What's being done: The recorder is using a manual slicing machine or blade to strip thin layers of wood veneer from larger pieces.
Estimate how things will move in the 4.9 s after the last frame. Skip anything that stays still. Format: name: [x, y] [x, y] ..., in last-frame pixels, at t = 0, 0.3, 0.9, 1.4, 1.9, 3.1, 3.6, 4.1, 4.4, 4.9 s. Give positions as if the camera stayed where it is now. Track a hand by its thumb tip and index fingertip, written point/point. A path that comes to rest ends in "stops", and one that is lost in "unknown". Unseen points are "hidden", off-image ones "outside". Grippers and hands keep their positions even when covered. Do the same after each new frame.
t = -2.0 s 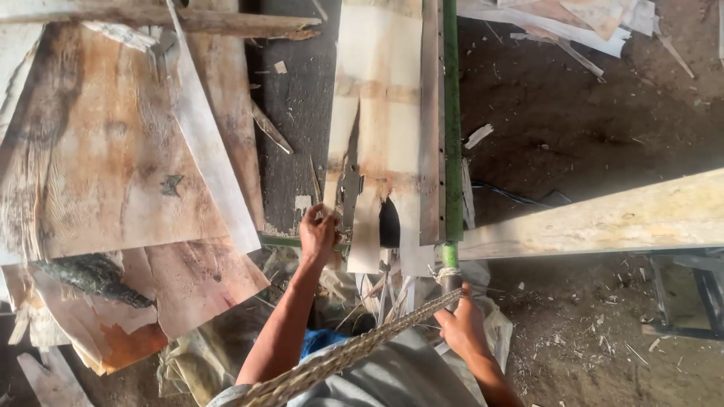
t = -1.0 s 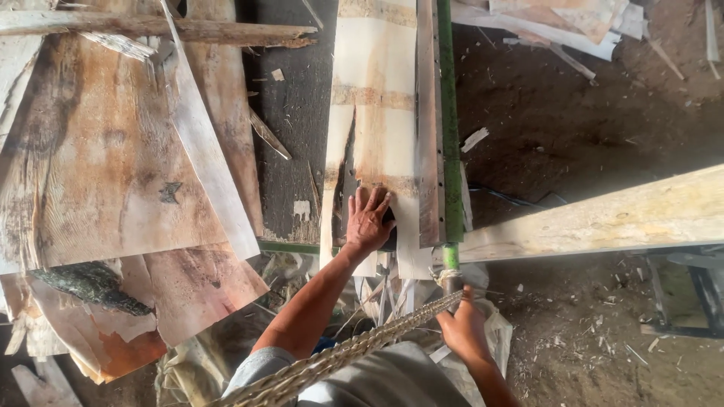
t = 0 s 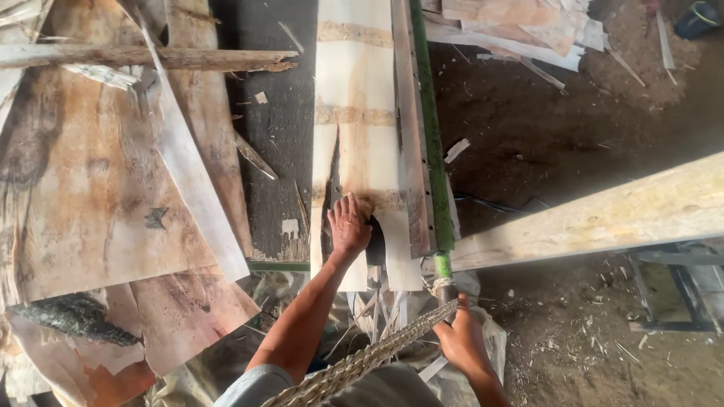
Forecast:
wide pale veneer sheet with split end: [358, 129] [357, 130] [359, 137] [363, 143] [358, 143] [381, 134] [379, 134] [365, 153] [355, 142] [336, 87]
green lever blade with handle: [427, 129] [424, 130] [423, 146] [428, 160] [424, 158] [515, 135] [473, 118] stops
left hand: [372, 228]/[349, 192] [365, 223]/[350, 193] [366, 223]/[355, 193] [371, 220]/[360, 193] [374, 243]/[384, 230] [384, 248]/[371, 226] [362, 255]/[347, 230] [334, 295]/[325, 293] [366, 171]/[327, 152] [341, 121]/[332, 117]
right hand: [439, 323]/[462, 293] [437, 318]/[455, 294] [442, 328]/[461, 295] [441, 330]/[462, 296] [432, 323]/[448, 299] [448, 330]/[452, 316] [446, 320]/[438, 301] [380, 310]/[375, 300] [365, 329]/[365, 315] [345, 345]/[349, 313]

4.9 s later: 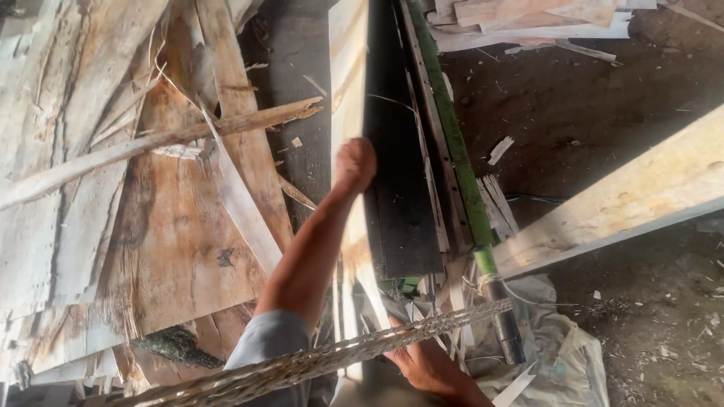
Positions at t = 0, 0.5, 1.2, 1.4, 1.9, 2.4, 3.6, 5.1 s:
wide pale veneer sheet with split end: [350, 127] [235, 111] [183, 120] [231, 122] [186, 128] [180, 194] [223, 207] [218, 207]
green lever blade with handle: [443, 124] [443, 124] [443, 124] [443, 124] [443, 124] [443, 124] [429, 151] [438, 158]
left hand: [361, 152]/[353, 150] [194, 128]/[193, 145] [188, 275]/[183, 288] [216, 283]/[217, 288] [154, 215]/[165, 240] [232, 238]/[199, 239] [310, 228]/[301, 224] [322, 233]/[315, 230]
right hand: [390, 351]/[390, 321] [411, 361]/[405, 334] [260, 231]/[263, 183] [243, 203]/[237, 181] [348, 331]/[349, 325] [486, 375]/[487, 369] [472, 309]/[480, 273] [458, 314]/[472, 303]

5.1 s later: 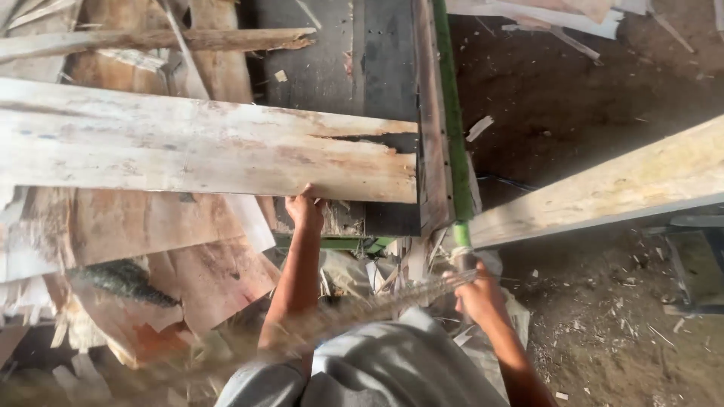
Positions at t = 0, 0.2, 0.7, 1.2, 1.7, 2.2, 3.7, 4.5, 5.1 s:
wide pale veneer sheet with split end: [192, 147] [161, 163] [216, 197] [14, 287] outside outside hidden hidden hidden
green lever blade with handle: [446, 113] [456, 102] [460, 90] [460, 90] [460, 90] [460, 90] [460, 90] [452, 88] [458, 124]
narrow pale tapered veneer strip: [241, 209] [241, 209] [241, 209] [241, 209] [241, 209] [241, 209] [235, 156] [339, 207] [364, 177]
left hand: [310, 184]/[302, 181] [284, 218]/[281, 216] [278, 290]/[266, 277] outside outside outside [195, 324]/[213, 310] [285, 242]/[293, 235] [327, 172]/[328, 165]
right hand: [445, 275]/[458, 265] [479, 268]/[472, 258] [416, 261]/[412, 258] [264, 275]/[259, 272] outside [284, 356]/[278, 350] [275, 246]/[280, 241] [506, 296]/[480, 262] [479, 294]/[486, 259]

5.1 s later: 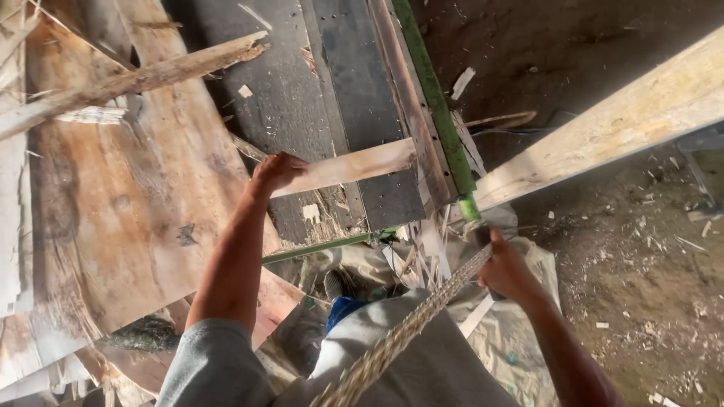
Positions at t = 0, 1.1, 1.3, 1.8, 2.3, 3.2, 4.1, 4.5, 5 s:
green lever blade with handle: [430, 96] [435, 93] [425, 91] [426, 102] [426, 107] [408, 98] hidden hidden hidden
narrow pale tapered veneer strip: [345, 168] [357, 162] [370, 145] [390, 126] [392, 123] [361, 135] outside outside outside
left hand: [306, 172]/[306, 165] [352, 193]/[349, 187] [375, 176]/[364, 168] [394, 157]/[379, 137] [397, 154]/[385, 137] [370, 169]/[364, 160] outside/[16, 347] outside [70, 352]/[69, 339]
right hand: [482, 268]/[483, 230] [473, 257]/[484, 235] [474, 259]/[480, 232] [465, 253]/[472, 219] [462, 254]/[473, 218] [444, 258]/[457, 237] [373, 255]/[357, 256] [303, 306]/[298, 296] [287, 325]/[289, 312]

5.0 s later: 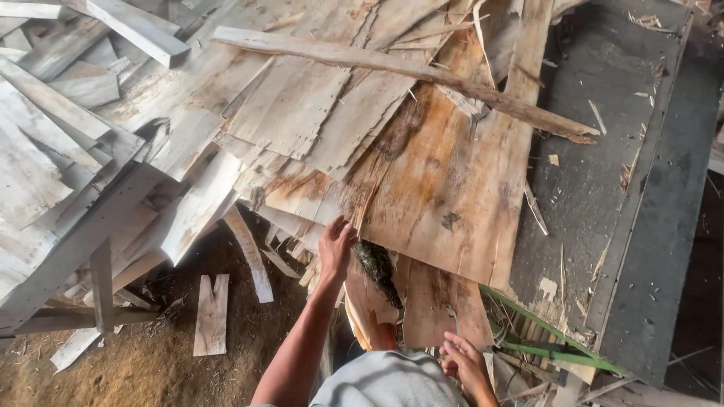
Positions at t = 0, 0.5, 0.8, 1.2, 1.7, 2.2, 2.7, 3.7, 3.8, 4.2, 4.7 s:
long veneer strip with brown ragged edge: [402, 67] [402, 67] [402, 67] [402, 67] [382, 90] [349, 115] [400, 265] [491, 195] [503, 174] [555, 198] [570, 255]
left hand: [352, 225]/[344, 216] [386, 272]/[383, 262] [371, 252]/[364, 240] [359, 176]/[351, 160] [393, 87]/[392, 64] [381, 98]/[384, 100] [377, 279]/[380, 271] unknown
right hand: [448, 343]/[447, 334] [443, 351]/[441, 341] [441, 320]/[440, 308] [424, 249]/[424, 237] [399, 275]/[403, 265] [402, 253]/[403, 247] [434, 254]/[430, 250] [507, 213]/[504, 199] [512, 218]/[517, 195] [548, 345]/[556, 324] [574, 381]/[580, 369]

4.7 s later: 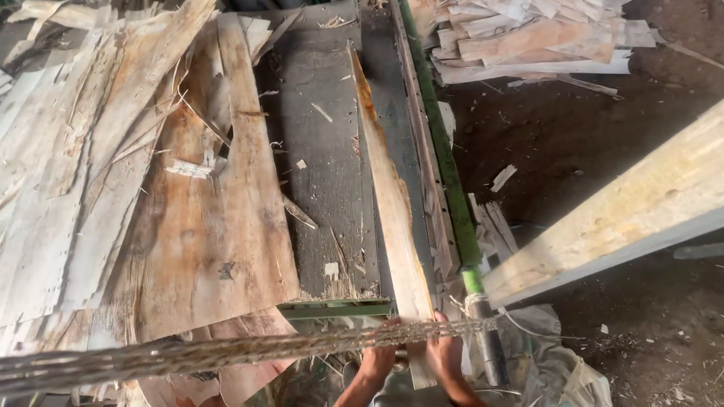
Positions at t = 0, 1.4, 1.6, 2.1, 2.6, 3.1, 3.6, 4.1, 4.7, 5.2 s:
green lever blade with handle: [436, 141] [436, 141] [429, 145] [426, 140] [415, 148] [421, 158] [435, 177] [428, 183] [433, 187] [448, 178]
long veneer strip with brown ragged edge: [394, 220] [405, 208] [403, 204] [398, 200] [393, 197] [394, 192] [402, 203] [389, 194] [367, 215] [365, 214]
left hand: [400, 323]/[404, 315] [415, 357]/[409, 329] [417, 349]/[413, 320] [417, 333]/[416, 306] [419, 323]/[416, 297] [413, 285]/[413, 266] [412, 270]/[412, 252] [400, 272]/[400, 255] [367, 299]/[369, 291] [375, 301]/[379, 302]
right hand: [432, 331]/[434, 316] [469, 322]/[462, 309] [501, 320]/[483, 307] [477, 337]/[478, 302] [467, 337]/[469, 309] [461, 331]/[469, 295] [471, 326]/[476, 307] [461, 336]/[469, 300] [455, 324]/[468, 300] [407, 328]/[413, 297]

